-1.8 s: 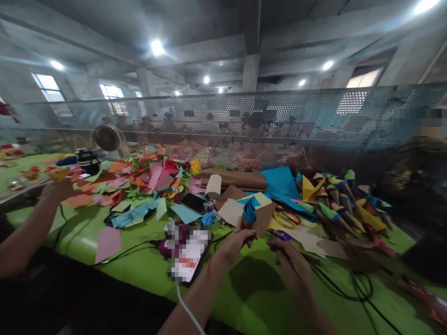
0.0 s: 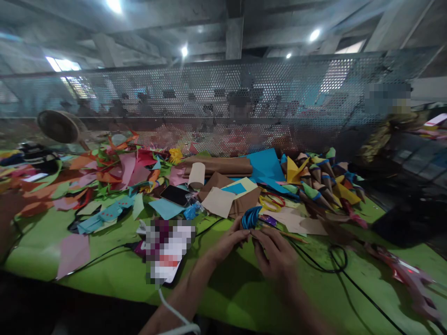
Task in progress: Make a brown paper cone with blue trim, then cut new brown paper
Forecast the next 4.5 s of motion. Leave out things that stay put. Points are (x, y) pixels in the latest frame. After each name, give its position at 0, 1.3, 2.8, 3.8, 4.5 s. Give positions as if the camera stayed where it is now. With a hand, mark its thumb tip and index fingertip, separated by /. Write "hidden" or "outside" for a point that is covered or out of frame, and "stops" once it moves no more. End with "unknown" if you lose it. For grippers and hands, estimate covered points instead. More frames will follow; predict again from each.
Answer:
left hand: (250, 231)/(251, 226) (243, 227)/(248, 217) (247, 230)/(250, 222) (248, 235)/(252, 230) (249, 235)/(252, 227)
right hand: (257, 240)/(250, 231) (250, 232)/(256, 229) (253, 231)/(256, 220) (256, 231)/(255, 234) (256, 233)/(258, 240)

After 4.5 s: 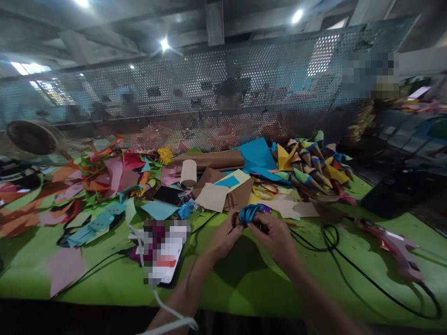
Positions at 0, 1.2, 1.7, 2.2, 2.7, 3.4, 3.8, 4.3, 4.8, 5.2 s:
brown paper cone with blue trim: (247, 217) (250, 216) (250, 217) (251, 215) (251, 216) (250, 214) (249, 213) (245, 212) (247, 207) (247, 207)
left hand: (243, 226)/(246, 218) (245, 223)/(246, 220) (244, 227)/(246, 220) (243, 221)/(247, 223) (244, 220)/(247, 226) (241, 217)/(248, 217) (241, 217)/(247, 214) (236, 212)/(242, 211) (243, 215)/(242, 206) (244, 215)/(242, 205)
right hand: (250, 223)/(252, 229) (251, 224)/(257, 231) (251, 222)/(255, 230) (252, 221)/(253, 230) (252, 223)/(251, 230) (252, 221)/(252, 227) (254, 221)/(256, 220) (262, 218)/(260, 219) (256, 220)/(250, 215) (255, 221)/(249, 215)

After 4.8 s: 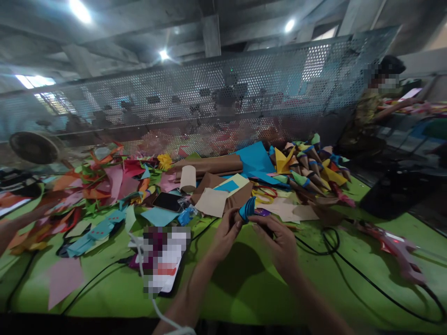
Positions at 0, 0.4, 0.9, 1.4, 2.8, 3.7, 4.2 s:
brown paper cone with blue trim: (246, 212) (246, 211) (240, 209) hidden (240, 208) (238, 207) (234, 211)
right hand: (255, 225)/(249, 220) (254, 226)/(248, 220) (259, 225)/(255, 220) (259, 226)/(255, 223) (270, 217)/(266, 223) (273, 218)/(268, 224) (296, 250)/(290, 252)

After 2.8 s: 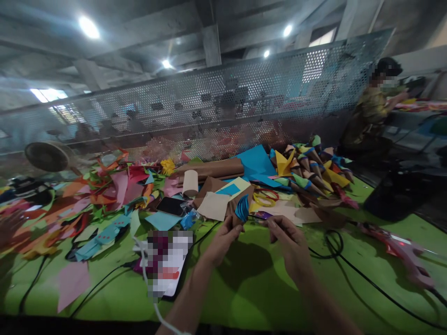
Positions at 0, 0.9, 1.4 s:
right hand: (270, 220)/(267, 226) (273, 221)/(269, 227) (298, 253)/(292, 255)

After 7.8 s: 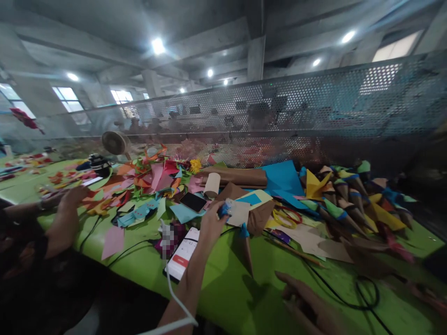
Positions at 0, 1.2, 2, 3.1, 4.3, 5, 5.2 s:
blue ribbon bundle: (224, 210) (208, 206) (197, 206) stops
pale yellow sheet with blue rectangle: (254, 199) (254, 199) (254, 199) (249, 189) (245, 191) stops
left hand: (226, 216)/(225, 202) (229, 212)/(230, 205) (266, 232)/(267, 226) (272, 238)/(273, 234) (272, 236)/(274, 235) (266, 231)/(266, 226) (263, 227)/(262, 223)

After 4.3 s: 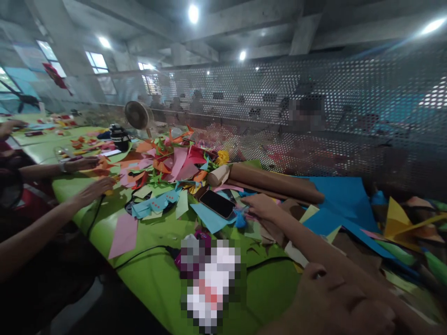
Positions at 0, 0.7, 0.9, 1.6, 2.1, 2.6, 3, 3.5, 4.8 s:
left hand: (385, 321)/(382, 316) (368, 304)/(361, 291) (368, 298)/(362, 288) (366, 305)/(361, 291) (362, 302)/(357, 286) (364, 302)/(358, 290) (357, 306)/(358, 296) (340, 289)/(354, 287) (343, 289)/(345, 289)
right hand: (249, 210)/(241, 203) (228, 196)/(229, 190) (228, 186)/(229, 183) (234, 194)/(234, 189) (238, 192)/(241, 188) (229, 187)/(229, 184) (229, 198)/(231, 176) (234, 181)/(232, 175) (225, 189)/(225, 185)

